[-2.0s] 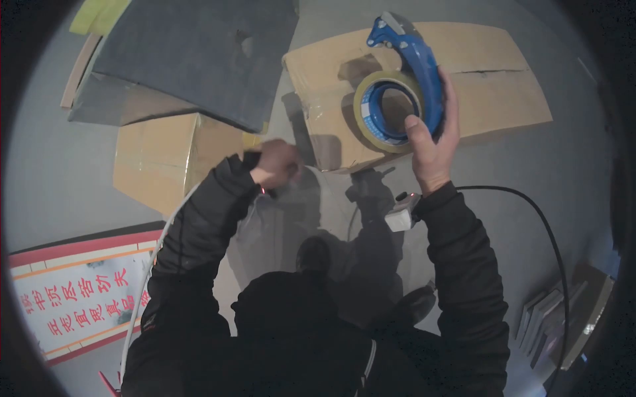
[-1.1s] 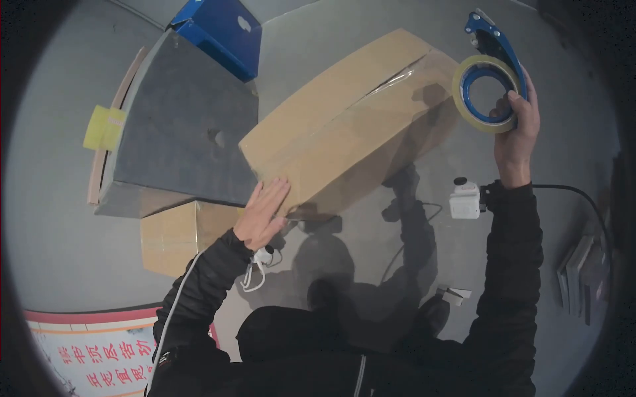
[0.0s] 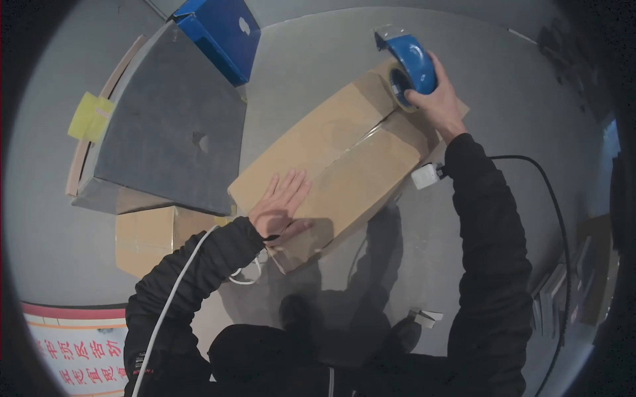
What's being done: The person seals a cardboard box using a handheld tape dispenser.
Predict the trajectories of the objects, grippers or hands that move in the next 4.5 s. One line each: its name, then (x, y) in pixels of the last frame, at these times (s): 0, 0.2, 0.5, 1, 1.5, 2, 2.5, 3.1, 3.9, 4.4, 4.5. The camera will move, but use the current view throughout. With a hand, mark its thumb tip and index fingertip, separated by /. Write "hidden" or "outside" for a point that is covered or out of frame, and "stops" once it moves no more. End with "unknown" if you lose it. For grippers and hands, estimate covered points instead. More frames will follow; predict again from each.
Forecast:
blue tape dispenser with tape roll: (409, 67) (417, 67) (396, 72) (437, 62) (415, 144) (378, 155) (393, 157) (384, 167) (385, 138) (415, 195) (409, 188)
long cardboard box: (340, 167) (339, 143) (339, 143) (339, 143) (339, 143) (339, 143) (339, 143) (339, 143) (340, 145) (345, 146) (350, 145)
left hand: (313, 224)/(308, 181) (304, 231)/(301, 186) (306, 220)/(304, 178) (272, 232)/(266, 217) (361, 78)/(373, 111) (310, 81)/(301, 92) (274, 69)/(264, 81) (297, 125)/(292, 128) (282, 125)/(293, 126) (293, 123)/(290, 122) (301, 126)/(293, 115)
right hand: (411, 88)/(430, 56) (414, 95)/(434, 68) (402, 98)/(417, 66) (431, 84)/(453, 62) (426, 192)/(441, 129) (397, 210)/(403, 140) (400, 197)/(416, 142) (384, 199)/(400, 153) (405, 181)/(409, 123) (423, 226)/(430, 186) (415, 220)/(424, 183)

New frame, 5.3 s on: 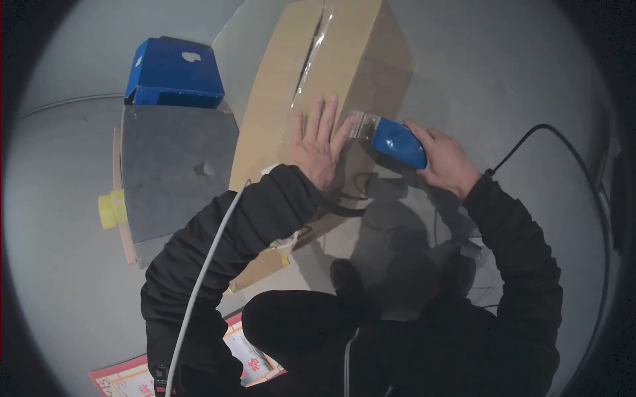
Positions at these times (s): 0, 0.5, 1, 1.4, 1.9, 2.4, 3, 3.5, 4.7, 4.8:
blue tape dispenser with tape roll: (392, 141) (419, 145) (422, 91) outside outside (407, 25) (363, 53) (416, 30) (355, 84) (359, 92)
long cardboard box: (320, 111) (316, 125) (314, 112) (300, 140) (300, 133) (304, 147) (302, 167) (298, 159) (333, 179) (337, 179)
left hand: (332, 153)/(349, 117) (325, 170)/(346, 142) (266, 121)/(249, 102) (237, 167)/(232, 137) (257, 250)/(242, 225) (281, 250)/(282, 250) (230, 231)/(238, 230) (200, 229)/(213, 218) (289, 195)/(292, 162) (315, 195)/(319, 157)
right hand: (418, 168)/(405, 125) (441, 157)/(435, 127) (430, 103)/(426, 93) outside outside (405, 44)/(407, 31) (364, 59)/(371, 38) (425, 44)/(424, 29) (347, 84)/(372, 88) (355, 89)/(380, 99)

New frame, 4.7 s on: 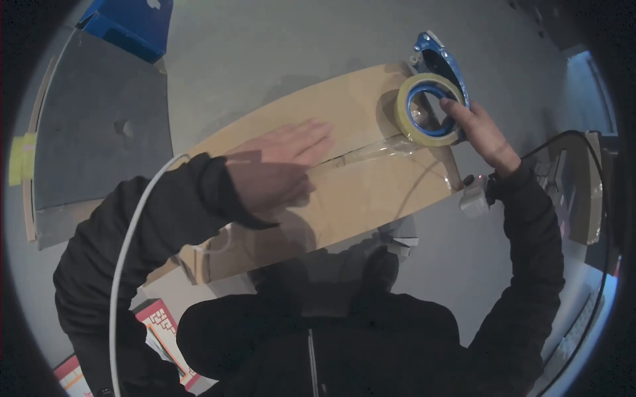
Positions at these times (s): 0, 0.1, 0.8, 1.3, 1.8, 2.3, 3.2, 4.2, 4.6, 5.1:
blue tape dispenser with tape roll: (434, 96) (429, 104) (414, 84) (412, 93) (417, 105) (416, 108) (415, 121) (96, 247) (181, 213) (239, 166)
long cardboard box: (318, 174) (316, 176) (302, 183) (278, 182) (261, 189) (275, 182) (266, 181) (81, 332) (72, 333) (63, 297)
left hand: (300, 183)/(323, 142) (330, 189)/(342, 146) unknown
right hand: (444, 95)/(436, 105) (439, 101)/(437, 117) (427, 93)/(446, 89) (423, 92)/(436, 90) (432, 118)/(430, 130) (434, 111)/(428, 114) (440, 124)/(421, 121) (105, 278)/(98, 234) (185, 227)/(189, 191) (249, 167)/(256, 173)

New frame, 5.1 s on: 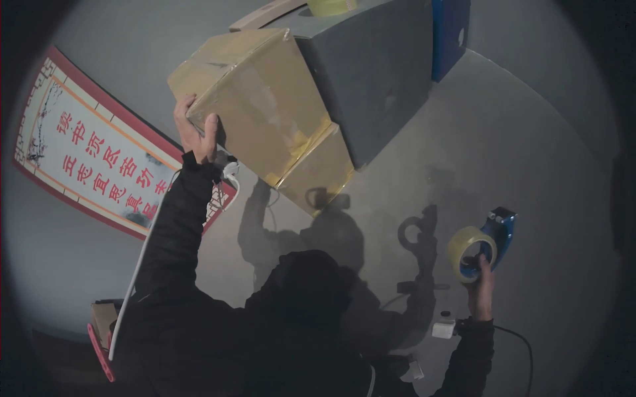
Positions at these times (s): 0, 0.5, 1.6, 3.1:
blue tape dispenser with tape roll: (481, 247) (459, 213) outside outside
long cardboard box: (253, 104) (248, 86) (216, 63) (167, 47)
left hand: (211, 114)/(193, 97) (203, 113)/(187, 96) (197, 141)/(197, 123) (118, 98)/(121, 99)
right hand: (483, 255)/(473, 257) (465, 219)/(466, 220) (410, 65)/(421, 67) unknown

